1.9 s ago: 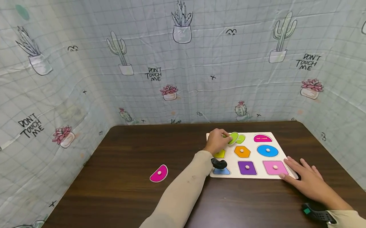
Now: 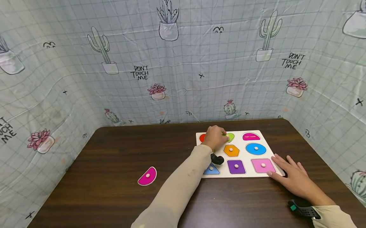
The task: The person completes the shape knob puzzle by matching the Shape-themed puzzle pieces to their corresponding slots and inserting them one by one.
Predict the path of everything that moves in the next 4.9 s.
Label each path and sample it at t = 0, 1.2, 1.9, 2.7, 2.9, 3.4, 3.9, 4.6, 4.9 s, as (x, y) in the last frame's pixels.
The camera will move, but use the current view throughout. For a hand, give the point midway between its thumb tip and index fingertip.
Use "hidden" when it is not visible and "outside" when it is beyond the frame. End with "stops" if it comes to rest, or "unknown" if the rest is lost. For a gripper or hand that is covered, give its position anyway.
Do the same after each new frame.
left hand: (228, 136) (228, 137) (225, 135) (203, 148) (198, 150) (176, 157) (157, 165) (151, 174) (150, 174)

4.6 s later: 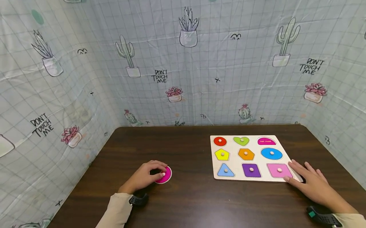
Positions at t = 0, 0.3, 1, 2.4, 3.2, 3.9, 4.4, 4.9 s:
magenta semicircle puzzle piece: (164, 175) (164, 175) (164, 175) (165, 173) (167, 170) (175, 161) (190, 155) (205, 149)
left hand: (167, 172) (166, 173) (167, 173) (168, 171) (168, 168) (176, 161) (190, 155) (205, 150)

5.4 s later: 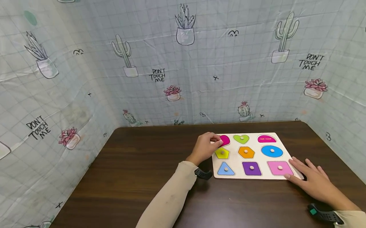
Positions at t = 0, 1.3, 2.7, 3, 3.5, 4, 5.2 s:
magenta semicircle puzzle piece: (223, 141) (254, 139) (264, 134) (267, 135) (268, 135) stops
left hand: (222, 142) (251, 140) (261, 134) (264, 135) stops

